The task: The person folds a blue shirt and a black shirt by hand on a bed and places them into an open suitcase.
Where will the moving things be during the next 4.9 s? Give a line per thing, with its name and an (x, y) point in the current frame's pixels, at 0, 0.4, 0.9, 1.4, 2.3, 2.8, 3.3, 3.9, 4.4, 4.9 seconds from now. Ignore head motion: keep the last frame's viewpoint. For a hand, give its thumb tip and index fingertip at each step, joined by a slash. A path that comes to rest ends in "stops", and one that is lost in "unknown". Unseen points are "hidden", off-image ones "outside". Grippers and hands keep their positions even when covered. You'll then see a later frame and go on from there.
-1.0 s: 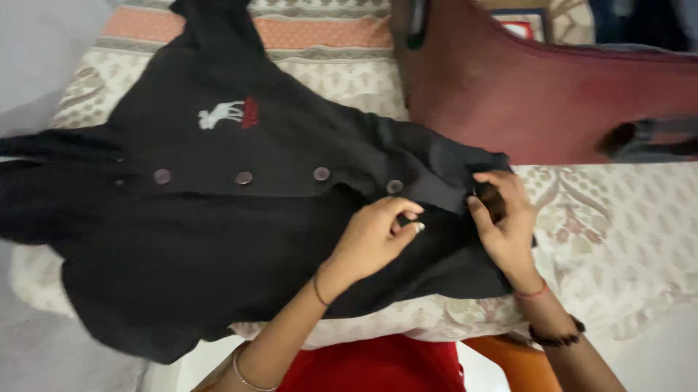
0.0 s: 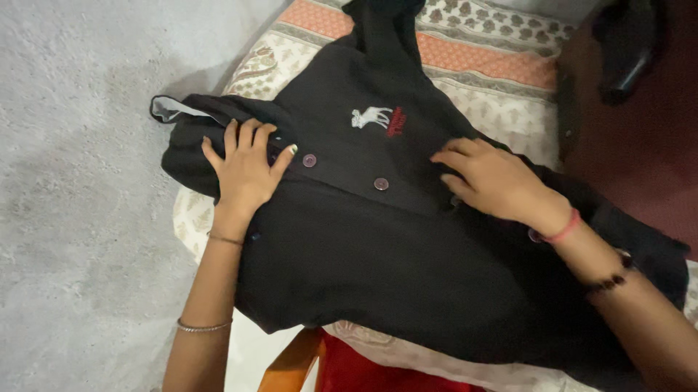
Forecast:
black buttoned shirt: (393, 218) (389, 212) (381, 216) (354, 233) (375, 239) (377, 187) outside (380, 185) (366, 205) (355, 69)
left hand: (291, 151)/(270, 128) (280, 142)/(260, 124) (282, 143)/(248, 108) (264, 157)/(251, 135) (227, 193)/(215, 156) (153, 54)/(124, 12) unknown
right hand: (445, 181)/(435, 158) (405, 78)/(424, 70) (343, 101)/(346, 101) (360, 205)/(341, 141) (496, 263)/(477, 199) (541, 194)/(535, 166) outside (474, 277)/(447, 226) (363, 105)/(351, 79) outside

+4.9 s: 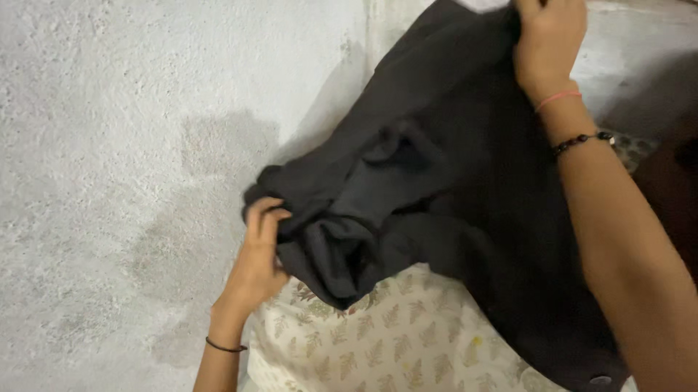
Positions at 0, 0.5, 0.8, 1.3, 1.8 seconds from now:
black buttoned shirt: (447, 180) (435, 213) (437, 218) (456, 236) (457, 281)
left hand: (288, 261)/(288, 213) (276, 214)/(282, 197) (324, 250)/(318, 226) (313, 289)/(327, 265) (458, 338)/(457, 291)
right hand: (513, 33)/(503, 19) (377, 213)/(368, 182) (459, 279)/(441, 210) (678, 367)/(634, 315) (678, 307)/(667, 272)

